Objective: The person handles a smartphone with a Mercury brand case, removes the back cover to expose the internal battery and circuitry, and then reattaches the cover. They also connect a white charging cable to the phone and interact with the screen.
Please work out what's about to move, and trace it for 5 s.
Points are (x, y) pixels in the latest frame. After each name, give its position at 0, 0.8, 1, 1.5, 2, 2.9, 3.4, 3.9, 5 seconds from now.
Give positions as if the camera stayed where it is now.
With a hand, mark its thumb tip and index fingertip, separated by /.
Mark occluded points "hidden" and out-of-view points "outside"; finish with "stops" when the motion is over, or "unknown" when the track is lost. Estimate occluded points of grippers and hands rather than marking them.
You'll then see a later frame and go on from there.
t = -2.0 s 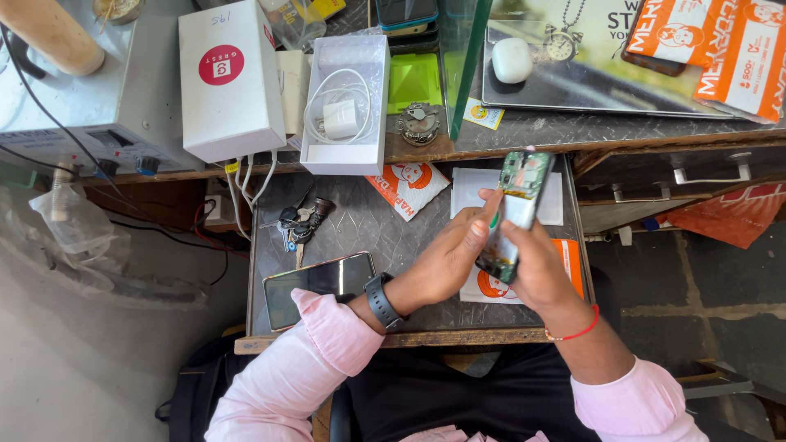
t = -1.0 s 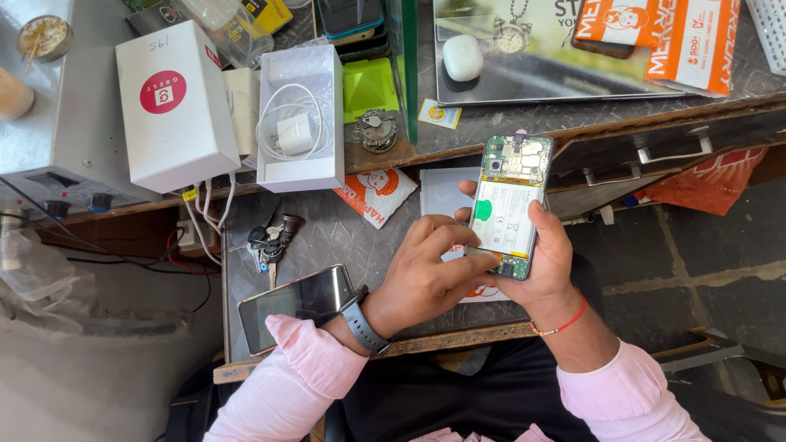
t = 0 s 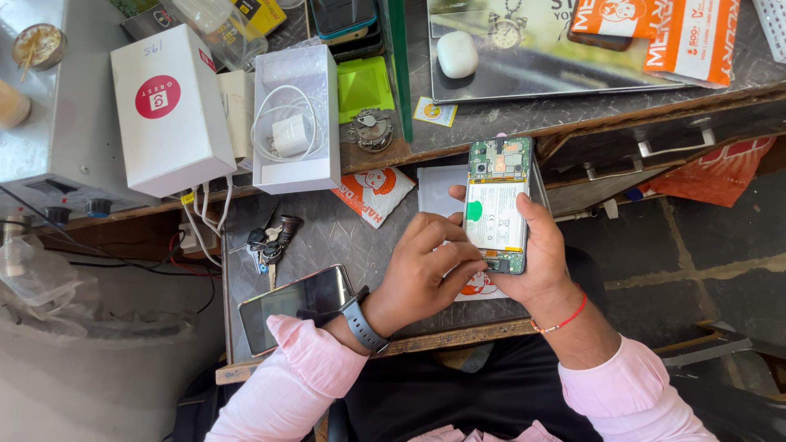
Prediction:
left hand: (482, 269)/(479, 255) (481, 274)/(478, 257) (482, 271)/(480, 253) (484, 275)/(485, 261) (482, 287)/(488, 263) (482, 278)/(494, 259) stops

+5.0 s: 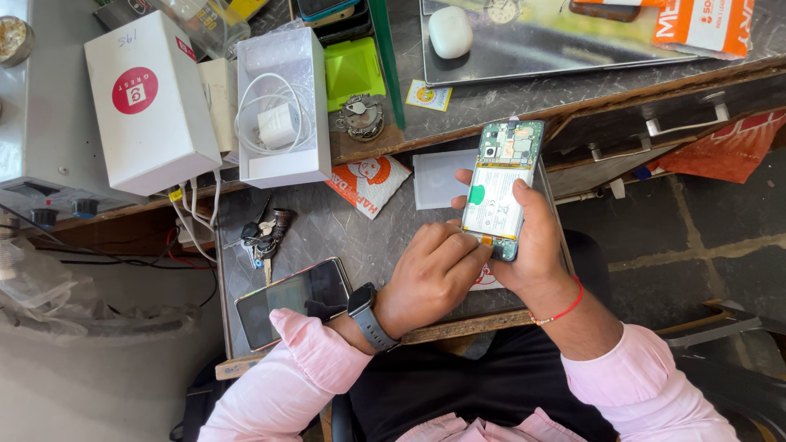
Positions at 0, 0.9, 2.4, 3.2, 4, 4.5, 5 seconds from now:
smartphone with red-black screen film and exposed battery: (502, 190) (511, 187) (520, 198) (465, 200) (462, 216) (475, 221) (486, 190)
white charging cable: hidden hidden (220, 196) (178, 306) (244, 370) (233, 419) (363, 384)
left hand: (475, 271)/(488, 244) (471, 266)/(487, 244) (234, 217)/(225, 212) (171, 415)/(176, 422) outside outside (458, 287)/(460, 281)
right hand: (523, 183)/(482, 160) (537, 181)/(490, 154) (542, 194)/(502, 160) (475, 197)/(466, 176) (463, 216)/(461, 194) (472, 211)/(470, 191) (498, 180)/(485, 167)

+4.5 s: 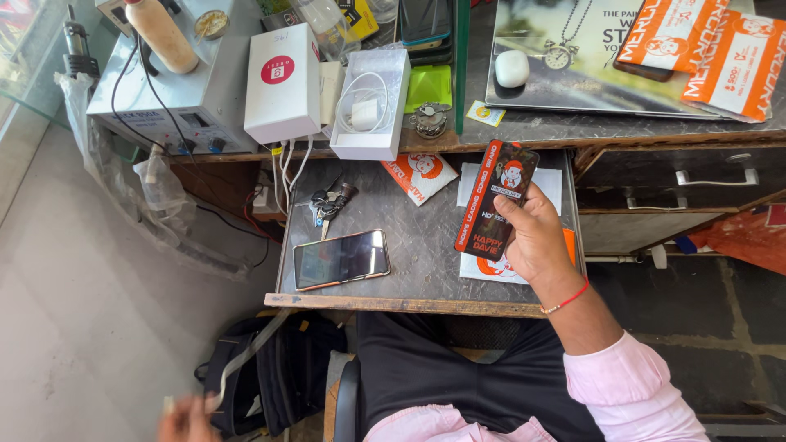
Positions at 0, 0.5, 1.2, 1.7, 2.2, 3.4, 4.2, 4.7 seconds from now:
smartphone with red-black screen film and exposed battery: (497, 200) (512, 183) (510, 181) (509, 180) (511, 180) (520, 146) (539, 136) (543, 139)
white charging cable: (255, 344) (375, 317) (380, 310) (380, 309) (419, 252) (430, 234) (399, 273) (441, 273)
left hand: (183, 387)/(146, 377) (472, 253)/(475, 252) (474, 238)/(472, 245) (474, 240)/(471, 248) (460, 166)/(456, 165) (481, 196)/(480, 197) (474, 220)/(472, 217) (436, 280)/(432, 269)
right hand: (497, 191)/(498, 175) (523, 176)/(515, 165) (516, 170)/(512, 154) (513, 173)/(510, 157) (508, 173)/(508, 154) (518, 143)/(523, 116) (550, 134)/(543, 118) (557, 127)/(547, 113)

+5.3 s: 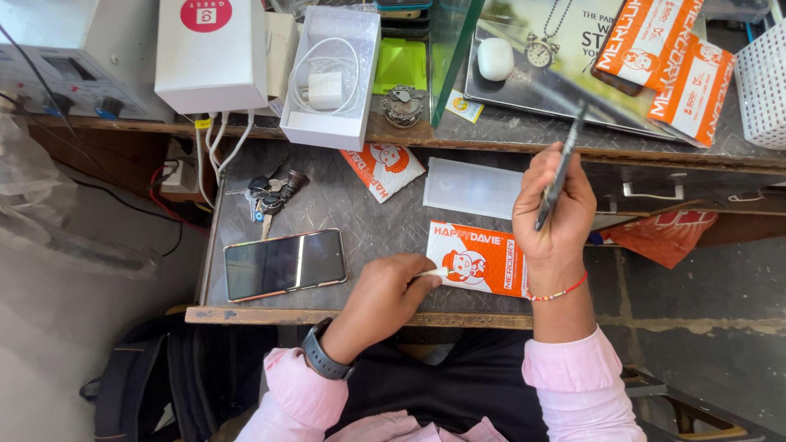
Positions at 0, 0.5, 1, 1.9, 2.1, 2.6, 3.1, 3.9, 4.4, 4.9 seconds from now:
smartphone with red-black screen film and exposed battery: (560, 168) (581, 192) (581, 197) (573, 196) (575, 194) (571, 190) (552, 166) (545, 163) (537, 178) (570, 171)
white charging cable: (432, 273) (531, 282) (542, 271) (542, 273) (535, 267) (516, 263) (504, 235) (468, 198) (440, 234) (448, 230)
left hand: (438, 282)/(432, 275) (530, 289)/(532, 266) (538, 279)/(544, 254) (538, 280)/(550, 253) (531, 273)/(544, 253) (517, 268)/(517, 252) (501, 242)/(495, 233) (470, 221)/(474, 205) (468, 224)/(472, 211) (453, 237)/(450, 219)
right hand: (575, 155)/(562, 146) (643, 186)/(551, 156) (650, 195)/(553, 151) (637, 190)/(545, 152) (641, 181)/(547, 150) (636, 176)/(550, 149) (568, 162)/(553, 148) (558, 168)/(552, 152) (507, 205)/(508, 161) (563, 190)/(551, 156)

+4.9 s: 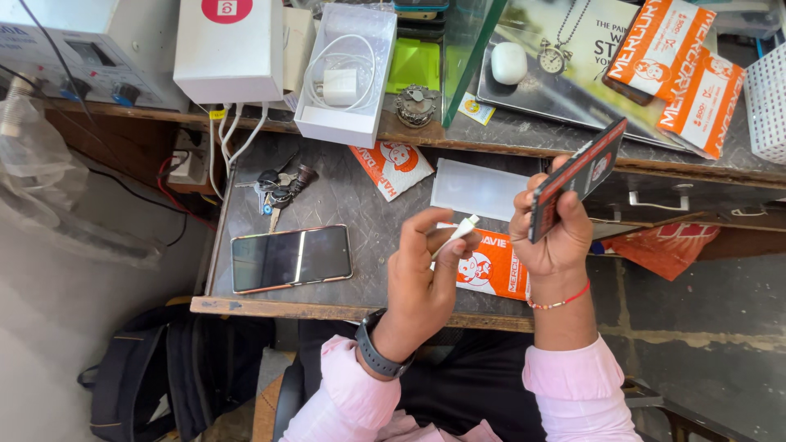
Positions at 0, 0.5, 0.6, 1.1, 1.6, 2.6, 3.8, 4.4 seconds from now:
smartphone with red-black screen film and exposed battery: (577, 179) (565, 180) (564, 181) (562, 180) (561, 180) (548, 173) (543, 192) (555, 198)
white charging cable: (457, 233) (518, 228) (515, 227) (508, 226) (501, 222) (478, 219) (412, 329) (424, 331)
white box lid with pink Grest logo: (228, 39) (228, 39) (228, 39) (228, 39) (228, 39) (228, 39) (236, 15) (335, 36)
left hand: (462, 241)/(459, 222) (507, 244)/(507, 229) (506, 244)/(509, 227) (500, 242)/(505, 223) (490, 244)/(502, 219) (472, 232)/(475, 221) (276, 77)/(198, 17) (371, 108)/(309, 37)
right hand: (570, 198)/(559, 164) (570, 197)/(552, 161) (569, 196)/(551, 163) (560, 193)/(547, 162) (546, 194)/(539, 167) (518, 192)/(518, 176) (516, 210)/(519, 186) (523, 216)/(530, 190)

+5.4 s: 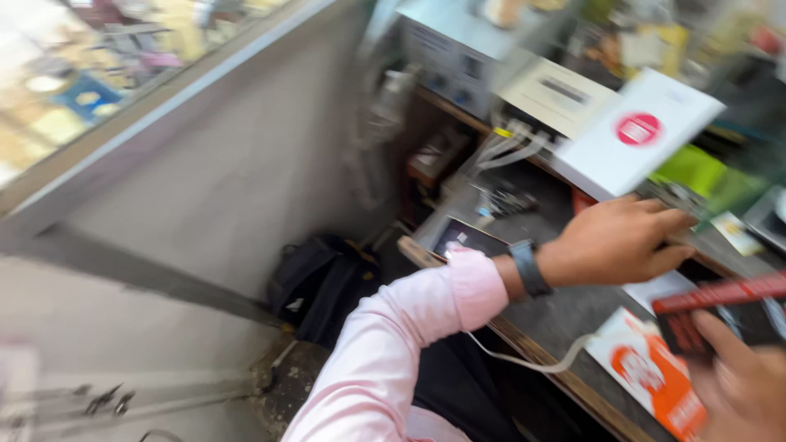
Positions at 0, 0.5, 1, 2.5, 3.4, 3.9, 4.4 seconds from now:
smartphone with red-black screen film and exposed battery: (727, 317) (784, 327) (775, 338) (770, 311) (766, 309) (762, 305) (760, 306)
white charging cable: (534, 366) (569, 387) (600, 404) (608, 410) stops
left hand: (683, 256)/(689, 223) (725, 325)/(732, 315) (701, 351)/(737, 326) (712, 332)/(740, 298) (715, 326)/(738, 298) (720, 286)/(736, 295) (712, 316)/(738, 293)
right hand: (700, 318)/(703, 301) (715, 336)/(743, 310) (724, 351)/(754, 313) (785, 348)/(766, 320) (775, 348)/(765, 318) (780, 342)/(760, 309) (775, 343)/(760, 311)

